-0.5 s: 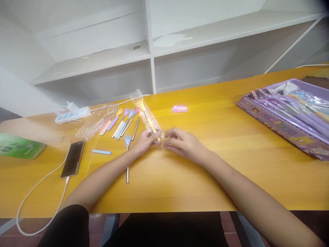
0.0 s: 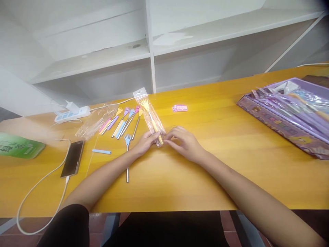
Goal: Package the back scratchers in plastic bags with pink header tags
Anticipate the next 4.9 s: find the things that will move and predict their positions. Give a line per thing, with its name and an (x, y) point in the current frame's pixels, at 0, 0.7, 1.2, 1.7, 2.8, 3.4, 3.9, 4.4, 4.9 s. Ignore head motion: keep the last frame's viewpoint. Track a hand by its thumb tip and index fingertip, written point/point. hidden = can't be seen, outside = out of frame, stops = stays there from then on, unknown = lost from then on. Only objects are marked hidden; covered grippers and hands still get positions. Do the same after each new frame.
yellow back scratcher in clear plastic bag: (153, 123) (152, 120) (151, 120) (154, 120) (172, 153) (170, 168) (170, 169) (169, 174) (170, 174)
left hand: (160, 132)/(165, 135) (167, 142)/(166, 139) (167, 142)/(166, 137) (166, 142)/(166, 135) (167, 168)/(165, 165) (161, 135)/(162, 130) (159, 131)/(161, 130) (159, 131)/(159, 130) (160, 136)/(164, 132)
right hand: (166, 141)/(167, 142) (167, 137)/(169, 137) (168, 133)/(171, 136) (171, 133)/(172, 140) (172, 127)/(173, 123) (163, 139)/(164, 129) (164, 138)/(164, 129) (164, 137)/(166, 139) (179, 116)/(180, 115)

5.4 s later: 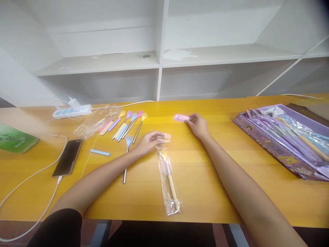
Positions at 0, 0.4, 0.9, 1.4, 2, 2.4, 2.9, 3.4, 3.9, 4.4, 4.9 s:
yellow back scratcher in clear plastic bag: (169, 178) (169, 179) (170, 178) (171, 181) (172, 182) (172, 184) (171, 184) (170, 183) (167, 180) (158, 177) (156, 179)
pink header tag: (182, 118) (186, 117) (170, 133) (170, 134) (167, 139) (168, 141) (166, 145) (167, 144) (166, 143) (166, 143) (169, 146)
left hand: (162, 141)/(164, 136) (158, 137)/(164, 134) (154, 132)/(165, 134) (154, 133)/(166, 134) (155, 135)/(167, 135) (157, 136)/(169, 135) (158, 137)/(169, 134) (165, 144)/(166, 129) (167, 145)/(166, 139) (166, 142)/(166, 140) (165, 145)/(168, 146)
right hand: (184, 119)/(188, 118) (190, 118)/(191, 119) (174, 135)/(176, 136) (174, 136)/(175, 136) (173, 139)/(169, 136) (174, 140)/(169, 138) (173, 144)/(167, 143) (171, 142)/(170, 137) (172, 141)/(169, 141) (171, 144)/(170, 147) (173, 141)/(174, 140)

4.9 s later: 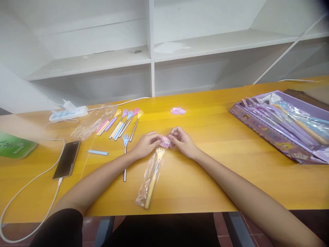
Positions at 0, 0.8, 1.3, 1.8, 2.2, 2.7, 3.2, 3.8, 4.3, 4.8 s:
yellow back scratcher in clear plastic bag: (154, 175) (154, 180) (154, 181) (158, 177) (168, 164) (173, 141) hidden hidden hidden hidden
pink header tag: (165, 141) (164, 145) (165, 143) (165, 139) (159, 132) (154, 130) hidden hidden hidden hidden
yellow-claw telescopic back scratcher: (136, 125) (136, 125) (136, 125) (136, 125) (136, 125) (136, 125) (136, 125) (136, 125) (136, 123) (156, 135)
left hand: (161, 141)/(164, 142) (164, 144)/(155, 142) (164, 144)/(157, 139) (165, 143)/(160, 134) (158, 135)/(152, 129) (148, 127)/(145, 127) (152, 135)/(153, 134) (155, 144)/(159, 147) (137, 131)/(136, 127) (153, 137)/(156, 137)
right hand: (168, 136)/(171, 135) (163, 142)/(163, 140) (162, 148)/(161, 138) (164, 144)/(162, 135) (170, 137)/(168, 139) (177, 146)/(179, 147) (322, 100)/outside (177, 122)/(176, 123) (176, 126)/(175, 127) (163, 139)/(159, 134)

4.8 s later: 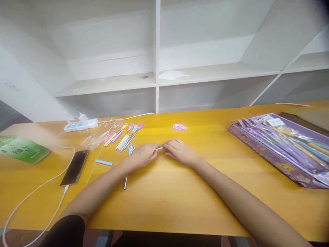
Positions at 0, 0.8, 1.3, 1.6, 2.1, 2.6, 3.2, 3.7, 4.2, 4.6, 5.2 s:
yellow-claw telescopic back scratcher: (159, 148) (165, 143) (168, 138) (169, 141) (167, 143) (167, 145) (167, 148) (169, 145) (169, 150) (168, 153) (167, 157)
yellow handle sleeve: (122, 141) (120, 145) (134, 141) (145, 137) (147, 141) (148, 143) (149, 146) (143, 142) (149, 147) (153, 151) (157, 156)
left hand: (157, 150)/(160, 151) (127, 142)/(124, 142) (136, 133)/(133, 137) (145, 140)/(145, 142) (148, 143)/(148, 142) (149, 145)/(147, 147) (151, 148)/(150, 148) (141, 129)/(146, 135) (148, 137)/(153, 144) (153, 142)/(155, 150) (157, 146)/(158, 154)
right hand: (166, 153)/(163, 148) (171, 145)/(171, 147) (175, 142)/(172, 142) (175, 144)/(174, 143) (174, 146)/(174, 145) (175, 148)/(175, 147) (174, 151)/(173, 150) (179, 147)/(182, 148) (176, 151)/(179, 153) (172, 155)/(174, 156) (168, 160)/(170, 159)

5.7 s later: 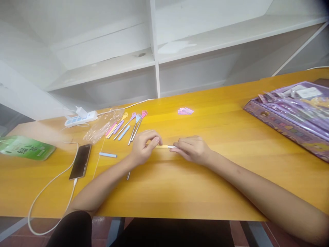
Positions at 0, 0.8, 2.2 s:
yellow-claw telescopic back scratcher: (171, 147) (172, 146) (197, 145)
left hand: (160, 137)/(161, 146) (162, 141)/(162, 146) (119, 149)/(119, 151)
right hand: (172, 150)/(175, 149) (174, 148)/(177, 148) (275, 135)/(286, 143)

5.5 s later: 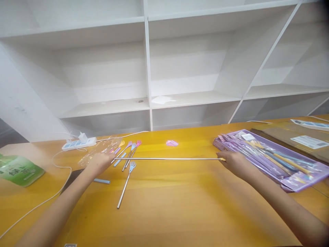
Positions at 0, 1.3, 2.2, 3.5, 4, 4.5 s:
yellow-claw telescopic back scratcher: (167, 159) (157, 150) (167, 154) (150, 154) (180, 166) (180, 164)
left hand: (108, 159)/(111, 159) (136, 153)/(137, 155) (113, 155)/(116, 155) (147, 160)/(149, 159) (122, 148)/(124, 146) (105, 158)/(102, 150)
right hand: (220, 156)/(222, 161) (178, 150)/(177, 153) (217, 155)/(219, 160) (167, 162)/(167, 157) (181, 155)/(180, 162) (181, 153)/(181, 161)

